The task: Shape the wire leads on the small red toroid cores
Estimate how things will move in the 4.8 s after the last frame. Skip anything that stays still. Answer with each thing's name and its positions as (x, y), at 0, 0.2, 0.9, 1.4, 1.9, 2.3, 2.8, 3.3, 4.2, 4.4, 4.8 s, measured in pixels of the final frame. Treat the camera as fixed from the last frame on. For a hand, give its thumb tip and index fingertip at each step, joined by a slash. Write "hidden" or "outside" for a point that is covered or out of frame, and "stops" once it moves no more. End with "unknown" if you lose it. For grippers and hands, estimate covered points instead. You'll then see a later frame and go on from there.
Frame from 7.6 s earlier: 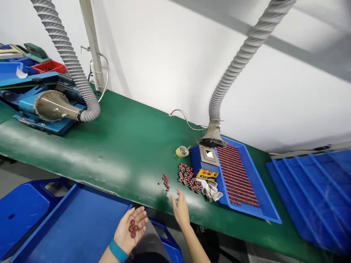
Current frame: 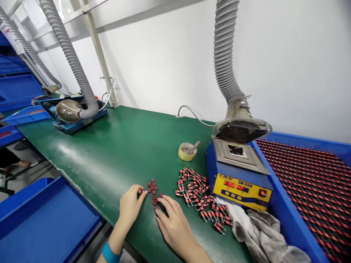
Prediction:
red toroid core with wire leads: (140, 191) (142, 193) (149, 202) (143, 197) (228, 183) (245, 183) (265, 184) (261, 182) (252, 183) (253, 184) (260, 182)
left hand: (145, 190)/(144, 192) (142, 191)/(142, 192) (152, 204)/(153, 205) (145, 196)/(144, 196) (250, 192)/(234, 184) (317, 202)/(289, 201) (275, 179)/(259, 185) (281, 185)/(260, 185) (268, 194)/(258, 184) (270, 199)/(254, 184) (273, 182)/(259, 183)
right hand: (161, 215)/(155, 211) (163, 211)/(158, 202) (159, 216)/(156, 205) (158, 216)/(156, 204) (242, 184)/(227, 169) (293, 196)/(277, 193) (283, 181)/(261, 175) (306, 177)/(290, 185) (263, 187)/(250, 185) (265, 183)/(253, 189) (266, 176)/(261, 188)

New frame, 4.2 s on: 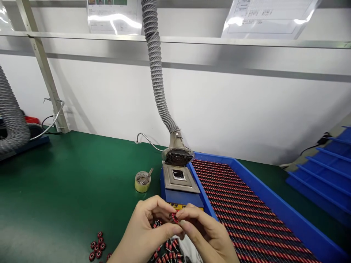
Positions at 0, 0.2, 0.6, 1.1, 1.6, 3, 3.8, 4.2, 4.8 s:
red toroid core with wire leads: (174, 218) (175, 219) (176, 218) (176, 218) (180, 221) (178, 218) (177, 217) (175, 215) (177, 229)
left hand: (183, 228)/(178, 219) (185, 232)/(176, 218) (180, 218)/(178, 217) (178, 215)/(177, 215) (182, 217)/(179, 220) (181, 216)/(178, 218) (178, 213)/(178, 215) (178, 215)/(180, 210) (189, 237)/(178, 232)
right hand: (180, 220)/(175, 219) (180, 216)/(176, 224) (179, 210)/(179, 223) (180, 213)/(178, 222) (185, 213)/(186, 216) (179, 213)/(178, 228) (179, 212)/(177, 223) (181, 213)/(178, 225) (179, 221)/(175, 228)

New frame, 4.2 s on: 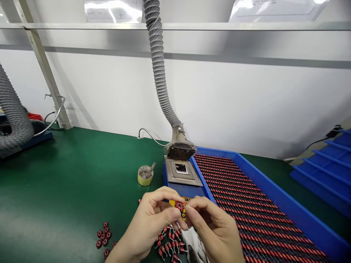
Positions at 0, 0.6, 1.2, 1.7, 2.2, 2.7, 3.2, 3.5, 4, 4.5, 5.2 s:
red toroid core with wire leads: (180, 207) (182, 221) (179, 212) (183, 212) (183, 211) (183, 212) (183, 214) (176, 210) (181, 215) stops
left hand: (183, 207)/(185, 202) (194, 228)/(183, 224) (191, 222)/(181, 212) (186, 211)/(183, 210) (185, 210)/(182, 211) (184, 210)/(184, 210) (188, 219)/(190, 209) (181, 215)/(180, 208) (194, 223)/(181, 213) (185, 211)/(185, 212) (184, 210)/(184, 214)
right hand: (185, 205)/(183, 217) (183, 213)/(180, 220) (187, 215)/(181, 214) (188, 208)/(185, 216) (187, 208)/(184, 216) (189, 205)/(185, 211) (192, 210)/(189, 219) (183, 213)/(185, 228) (186, 212)/(182, 216) (187, 208)/(185, 214) (187, 205)/(184, 213)

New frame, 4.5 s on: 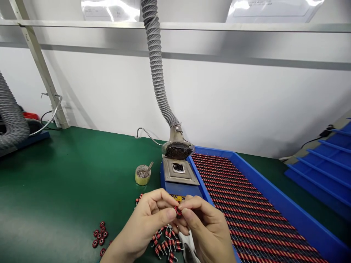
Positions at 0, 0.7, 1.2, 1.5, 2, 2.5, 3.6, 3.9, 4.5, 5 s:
left hand: (179, 209)/(180, 210) (178, 208)/(178, 212) (179, 211)/(179, 209) (177, 210)/(178, 209) (179, 210)/(178, 211) (178, 210)/(179, 211) (180, 215)/(183, 209) (175, 215)/(175, 210) (185, 223)/(177, 223) (182, 215)/(181, 223)
right hand: (181, 206)/(179, 212) (181, 203)/(179, 211) (189, 206)/(183, 203) (182, 210)/(181, 214) (182, 208)/(180, 215) (183, 207)/(181, 216) (188, 211)/(185, 223) (178, 211)/(173, 215) (180, 217)/(177, 222) (177, 212)/(179, 219)

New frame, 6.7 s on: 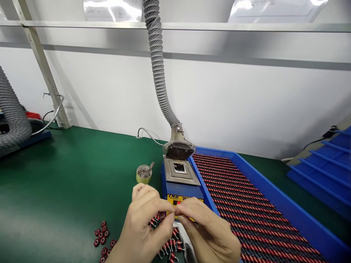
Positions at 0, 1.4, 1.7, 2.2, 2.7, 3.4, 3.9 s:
left hand: (167, 206)/(172, 217) (170, 207)/(175, 218) (172, 210)/(176, 222) (170, 209)/(175, 220) (173, 209)/(180, 217) (174, 210)/(180, 221) (173, 209)/(178, 222)
right hand: (180, 213)/(176, 210) (183, 214)/(178, 213) (178, 213)/(175, 215) (182, 213)/(179, 214) (191, 203)/(190, 228) (184, 216)/(178, 218) (183, 215)/(180, 214)

